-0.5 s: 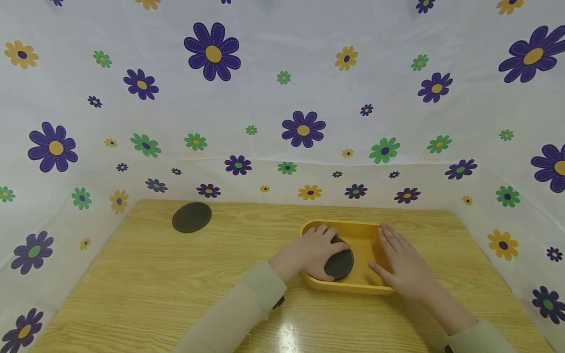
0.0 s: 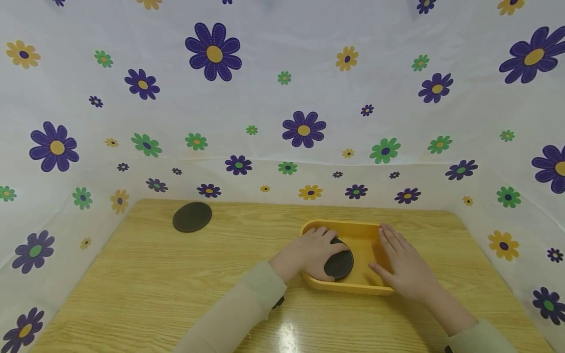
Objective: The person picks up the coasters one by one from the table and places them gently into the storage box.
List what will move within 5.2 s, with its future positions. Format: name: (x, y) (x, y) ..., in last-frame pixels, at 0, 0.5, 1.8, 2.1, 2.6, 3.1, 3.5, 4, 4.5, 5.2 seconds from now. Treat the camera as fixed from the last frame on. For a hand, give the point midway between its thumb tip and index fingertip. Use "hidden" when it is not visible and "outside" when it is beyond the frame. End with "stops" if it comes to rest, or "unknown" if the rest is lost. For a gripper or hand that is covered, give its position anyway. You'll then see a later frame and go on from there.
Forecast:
round black coaster: (192, 217) (192, 217) (192, 217) (192, 217) (192, 217) (192, 217) (195, 216) (195, 216) (196, 217) (204, 217)
left hand: (341, 262) (337, 252) (260, 220) (244, 216) (222, 215) (212, 217) (209, 217) (209, 217) (210, 220) (218, 217)

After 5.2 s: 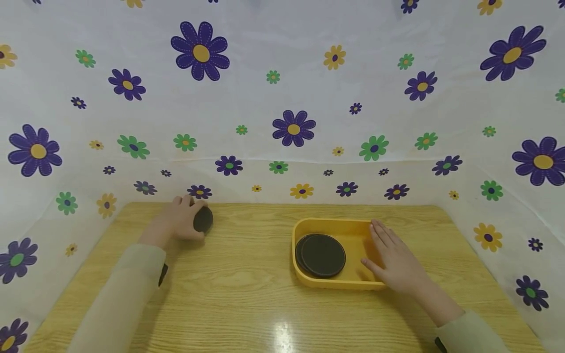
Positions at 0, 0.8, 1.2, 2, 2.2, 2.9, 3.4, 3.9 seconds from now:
round black coaster: (195, 219) (227, 213) (249, 214) (299, 229) (309, 232) (326, 246) (325, 252) (324, 254)
left hand: (209, 218) (239, 215) (261, 217) (310, 234) (318, 238) (336, 250) (335, 254) (333, 257)

